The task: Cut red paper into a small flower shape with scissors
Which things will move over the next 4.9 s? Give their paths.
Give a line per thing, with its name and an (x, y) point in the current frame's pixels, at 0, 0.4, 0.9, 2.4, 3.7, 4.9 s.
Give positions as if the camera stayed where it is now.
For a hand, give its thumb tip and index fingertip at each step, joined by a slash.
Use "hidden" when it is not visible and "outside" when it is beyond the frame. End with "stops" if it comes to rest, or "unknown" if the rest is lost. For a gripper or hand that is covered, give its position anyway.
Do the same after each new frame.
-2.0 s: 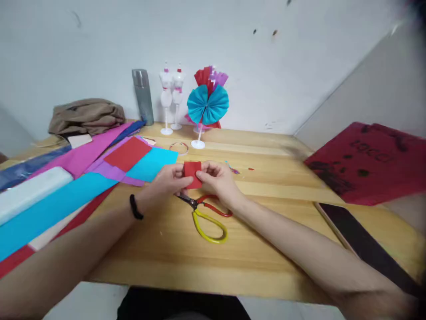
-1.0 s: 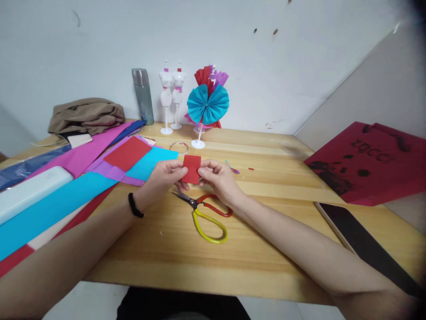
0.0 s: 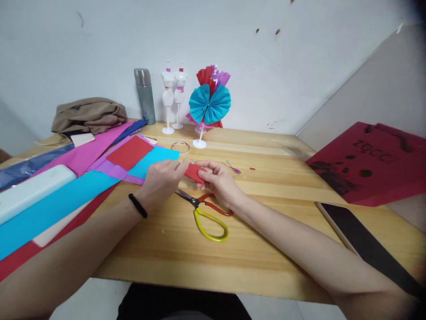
left hand: (175, 170)/(186, 164) (193, 156)/(184, 170) (200, 166)/(188, 179) (201, 181)/(193, 181) (196, 173)/(193, 170) (196, 172)/(192, 171)
right hand: (192, 173)/(194, 167) (192, 175)/(193, 167) (192, 171)/(192, 175) (193, 171)/(197, 176) (197, 172)/(200, 168) (195, 170)/(197, 166)

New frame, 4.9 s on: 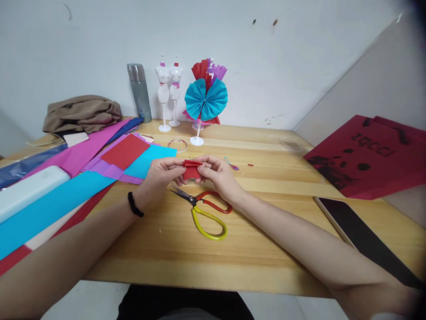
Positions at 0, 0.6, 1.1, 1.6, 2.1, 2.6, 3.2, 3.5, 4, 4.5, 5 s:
left hand: (192, 170)/(189, 169) (192, 171)/(189, 169) (190, 171)/(191, 171) (187, 175)/(195, 174) (190, 173)/(192, 170) (200, 177)/(192, 179) (201, 179)/(188, 180) (197, 178)/(186, 180) (196, 179)/(188, 182) (197, 175)/(185, 176) (196, 166)/(185, 180)
right hand: (191, 168)/(193, 164) (192, 168)/(199, 167) (198, 161)/(198, 170) (193, 164)/(198, 176) (192, 164)/(200, 177) (189, 171)/(193, 179) (188, 168)/(195, 175) (187, 171)/(194, 176) (186, 174)/(192, 177) (189, 171)/(197, 174) (184, 176)/(195, 179)

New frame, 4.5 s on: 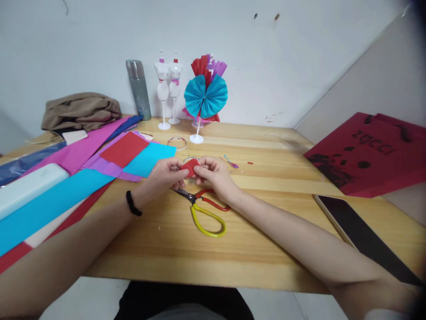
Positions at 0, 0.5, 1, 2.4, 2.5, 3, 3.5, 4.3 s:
small red paper piece: (190, 167) (189, 166) (188, 171) (171, 153) (175, 155) (190, 163) (192, 158) (198, 160)
scissors with red and yellow handles: (203, 208) (203, 208) (203, 208) (216, 156) (214, 157) (205, 165) (209, 161) (216, 154)
left hand: (197, 173)/(184, 174) (195, 164)/(185, 178) (197, 169)/(185, 178) (176, 147)/(168, 161) (180, 149)/(172, 164) (195, 165)/(186, 175) (199, 165)/(192, 169) (202, 162)/(195, 166)
right hand: (188, 168)/(196, 172) (184, 173)/(194, 177) (186, 166)/(194, 175) (201, 159)/(209, 155) (195, 156)/(207, 155) (185, 167)/(200, 161) (189, 160)/(199, 156) (193, 155)/(208, 150)

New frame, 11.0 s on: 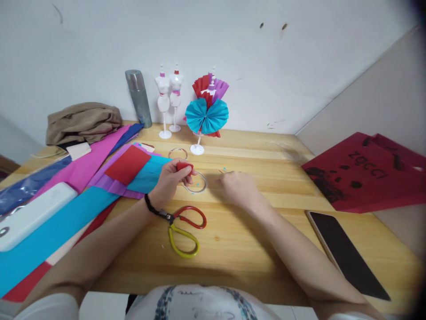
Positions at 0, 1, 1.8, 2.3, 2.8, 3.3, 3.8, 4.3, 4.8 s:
small red paper piece: (185, 167) (198, 172) (198, 179) (190, 167) stops
scissors with red and yellow handles: (180, 227) (180, 227) (180, 227) (180, 227) (181, 227) (218, 179) (217, 185) stops
left hand: (196, 167)/(190, 172) (209, 182)/(201, 181) (210, 188)/(203, 186) (197, 170)/(188, 172) (194, 171)/(185, 170) (198, 168)/(189, 170) (197, 169)/(194, 171) stops
right hand: (214, 184)/(220, 193) (200, 174)/(208, 181) (199, 178)/(207, 183) (184, 218)/(183, 212) (188, 228)/(176, 217) (207, 197)/(207, 176) (204, 195)/(203, 178) (203, 195)/(202, 180) (202, 194)/(204, 186)

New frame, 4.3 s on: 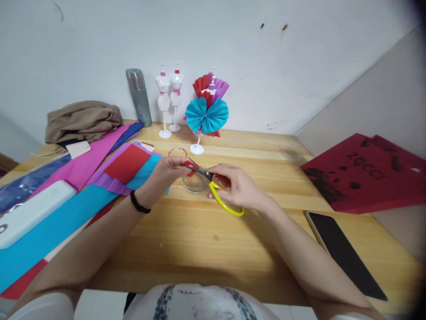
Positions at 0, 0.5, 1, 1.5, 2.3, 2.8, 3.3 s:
left hand: (196, 169)/(195, 170) (196, 170)/(196, 169) (199, 170)/(193, 173) (201, 170)/(193, 173) stops
right hand: (203, 193)/(201, 179) (202, 193)/(204, 185) (201, 191)/(208, 189) (205, 188)/(207, 187) (206, 191)/(209, 184) (204, 191)/(208, 188) (202, 187)/(204, 184)

